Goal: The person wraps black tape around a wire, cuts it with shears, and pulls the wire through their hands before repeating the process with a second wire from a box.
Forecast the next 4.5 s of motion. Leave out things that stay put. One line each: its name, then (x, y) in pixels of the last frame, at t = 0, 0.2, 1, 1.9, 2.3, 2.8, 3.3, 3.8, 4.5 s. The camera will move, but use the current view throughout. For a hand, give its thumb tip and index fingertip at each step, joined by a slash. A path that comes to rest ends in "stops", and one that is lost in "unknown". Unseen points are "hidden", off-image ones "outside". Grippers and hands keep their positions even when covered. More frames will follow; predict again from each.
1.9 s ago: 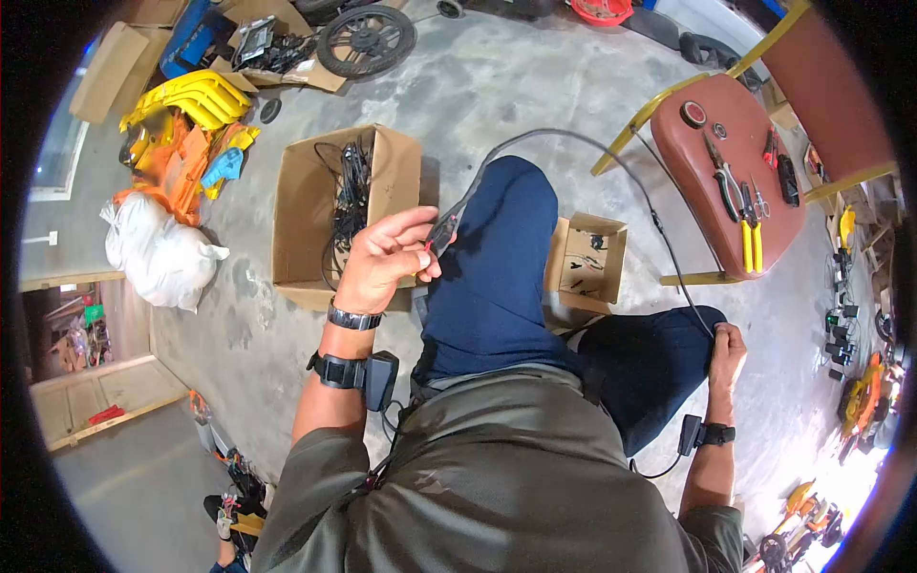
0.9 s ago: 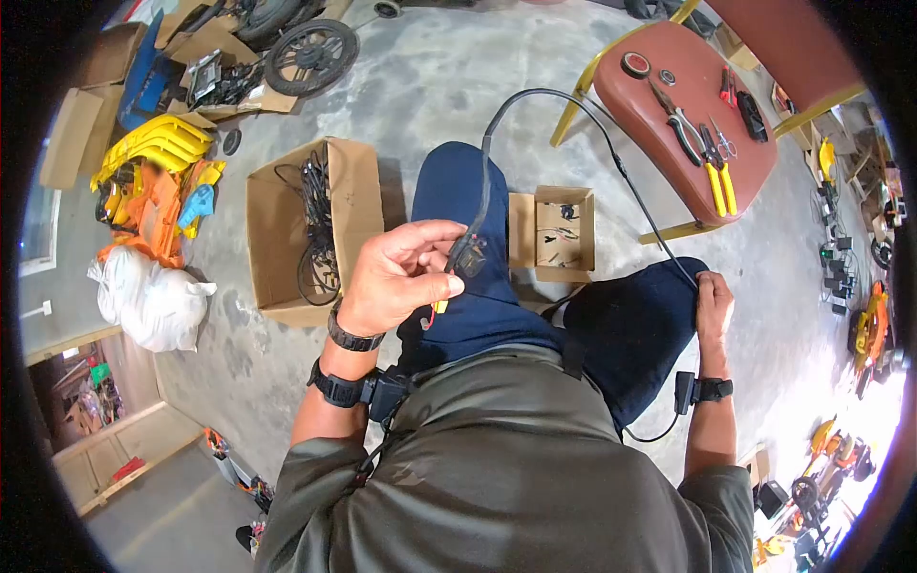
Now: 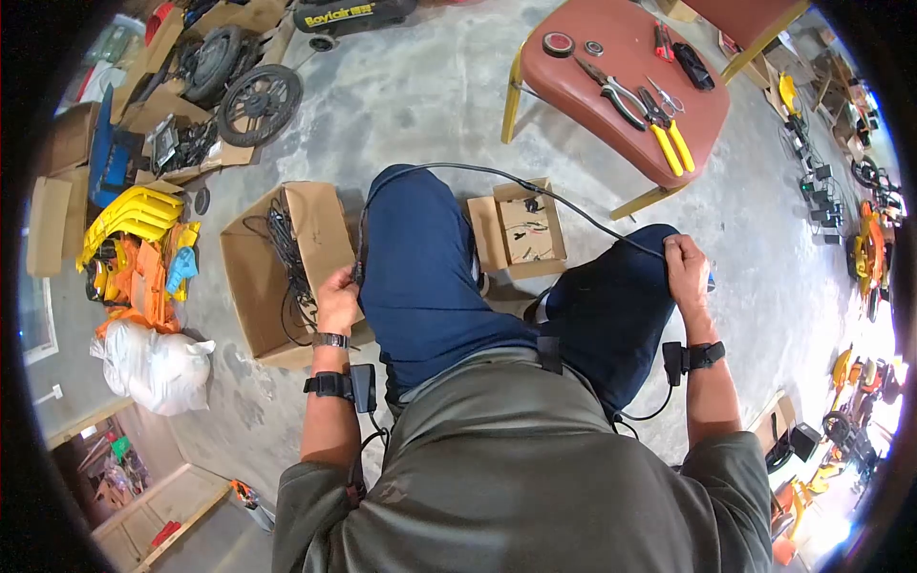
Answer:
black cable with blue plug: (524, 185) (520, 188) (546, 246) (593, 292) (556, 294) (563, 276) (558, 276) (557, 273) (564, 280)
left hand: (355, 288)/(358, 264) (359, 277)/(358, 254) (537, 254)/(519, 254) (554, 292)/(547, 290) (546, 301)/(544, 287) (548, 284)/(541, 283) (539, 281)/(539, 278) (539, 274)/(550, 263) (548, 280)/(553, 278)
right hand: (671, 242)/(670, 241) (672, 242)/(670, 242) (675, 247)/(674, 246) (646, 312)/(652, 295) (568, 306)/(564, 288) (571, 295)/(572, 274) (567, 289)/(580, 284) (572, 286)/(586, 282) (573, 300)/(588, 295)

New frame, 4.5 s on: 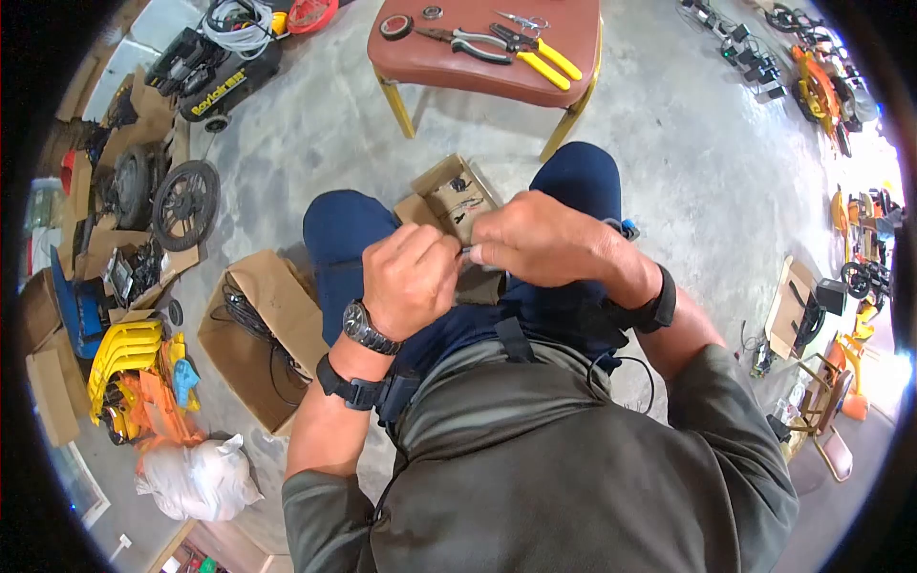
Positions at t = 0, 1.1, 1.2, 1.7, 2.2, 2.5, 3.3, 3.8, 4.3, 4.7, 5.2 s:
black cable with blue plug: (466, 251) (453, 243) (448, 241) (456, 222) (450, 196) (461, 212) (439, 213) (447, 212) stops
left hand: (451, 257)/(450, 254) (436, 261)/(429, 251) (415, 263)/(411, 254) (346, 261)/(334, 262) (305, 246)/(289, 248) (279, 259)/(279, 257) (300, 249)/(295, 245) stops
right hand: (483, 266)/(502, 254) (518, 245)/(520, 234) (525, 241)/(526, 231) (607, 203)/(615, 215) (634, 182)/(637, 179) (637, 196)/(636, 191) (602, 185)/(599, 179) stops

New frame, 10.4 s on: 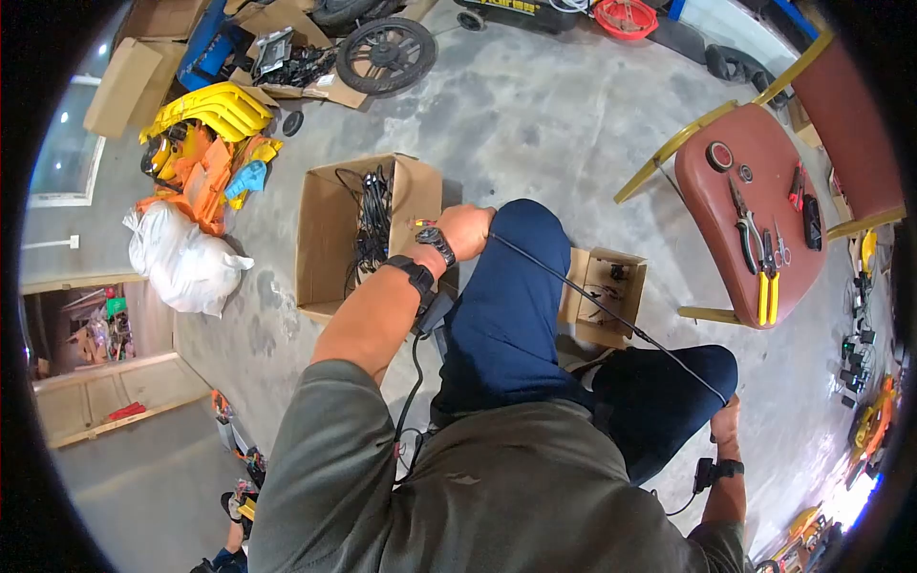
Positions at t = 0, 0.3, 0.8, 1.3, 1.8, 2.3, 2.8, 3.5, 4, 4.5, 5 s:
black cable with blue plug: (623, 322) (615, 329) (610, 335) (634, 318) (700, 227) (719, 84) hidden (787, 240) outside (722, 48) (805, 152)
left hand: (490, 233)/(487, 223) (472, 233)/(484, 217) (463, 234)/(476, 215) (483, 234)/(487, 227) (503, 183)/(507, 177) (464, 170)/(480, 158) (530, 163)/(530, 147) (674, 414)/(703, 381) unknown
right hand: (710, 393)/(711, 385) (714, 390)/(716, 380) (711, 394)/(713, 383) (721, 399)/(721, 389) (777, 398)/(773, 397) (775, 378)/(769, 361) (816, 540)/(838, 496) (775, 375)/(777, 359) (646, 327)/(649, 324) (832, 318)/(828, 309) (837, 284)/(835, 283)

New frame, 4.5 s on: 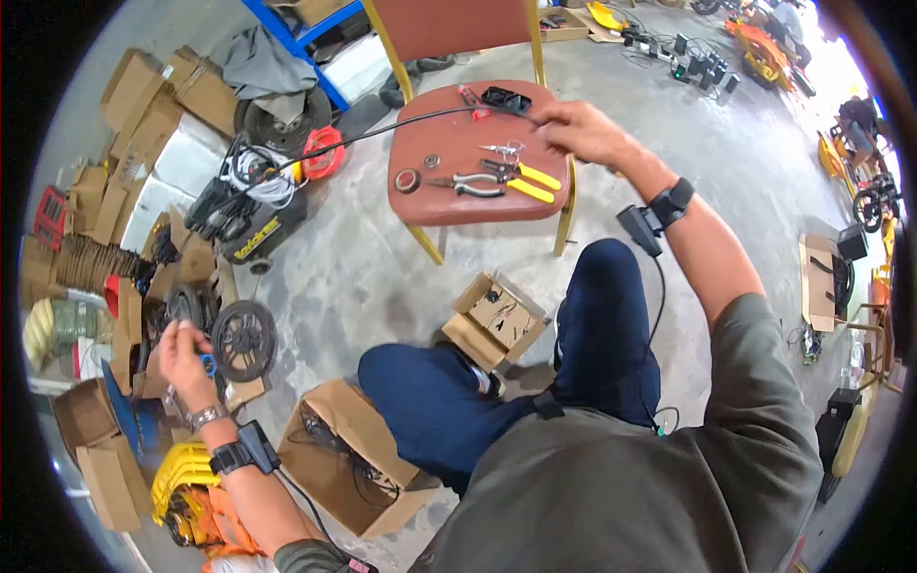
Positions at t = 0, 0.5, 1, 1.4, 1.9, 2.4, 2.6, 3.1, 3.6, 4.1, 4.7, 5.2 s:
black cable with blue plug: (315, 150) (456, 71) (396, 129) stops
yellow-handled wire strippers: (521, 176) (521, 176) (521, 176) (521, 176) (521, 176) (521, 176) (521, 176) (512, 175) (518, 149) (521, 147) (499, 155) (500, 159)
left hand: (184, 323)/(183, 318) (340, 142)/(337, 141) (360, 185)/(351, 181) (367, 373)/(364, 373) (469, 515)/(471, 517) (448, 486)/(451, 491) (454, 494)/(456, 494) (451, 504)/(453, 504) (459, 494)/(453, 485) (460, 490)/(452, 483) (460, 486)/(456, 484) (405, 508)/(398, 512)
right hand: (540, 130)/(536, 131) (578, 84)/(577, 86) (577, 123)/(575, 119) (609, 191)/(609, 193) (538, 221)/(537, 217) (551, 246)/(553, 241) (570, 247)/(571, 242) (527, 185)/(523, 166) (527, 159)/(519, 144) (521, 145)/(513, 143) (510, 158)/(506, 142) (541, 128)/(537, 129)

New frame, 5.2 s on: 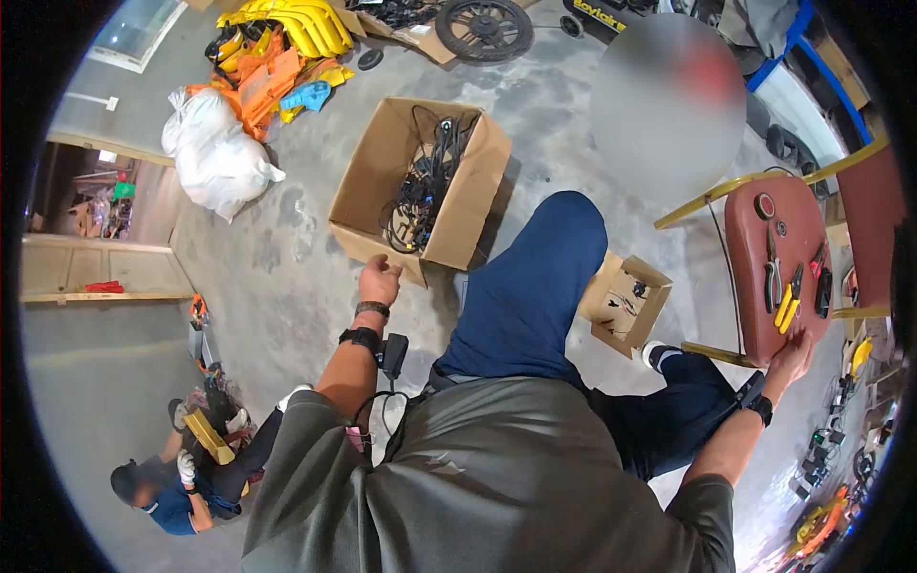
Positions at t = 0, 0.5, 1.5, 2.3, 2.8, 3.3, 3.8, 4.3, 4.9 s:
black cable with blue plug: hidden (394, 216) (311, 128) (322, 141) (319, 44) outside hidden hidden hidden
left hand: (398, 268)/(387, 259) (399, 231)/(393, 228) (312, 131)/(319, 141) (329, 144)/(322, 145) (321, 50)/(314, 41) outside unknown
right hand: (807, 332)/(805, 327) (805, 333)/(802, 328) (801, 329)/(797, 325) (799, 329)/(796, 322) (827, 329)/(825, 323) (848, 200)/(841, 153) unknown

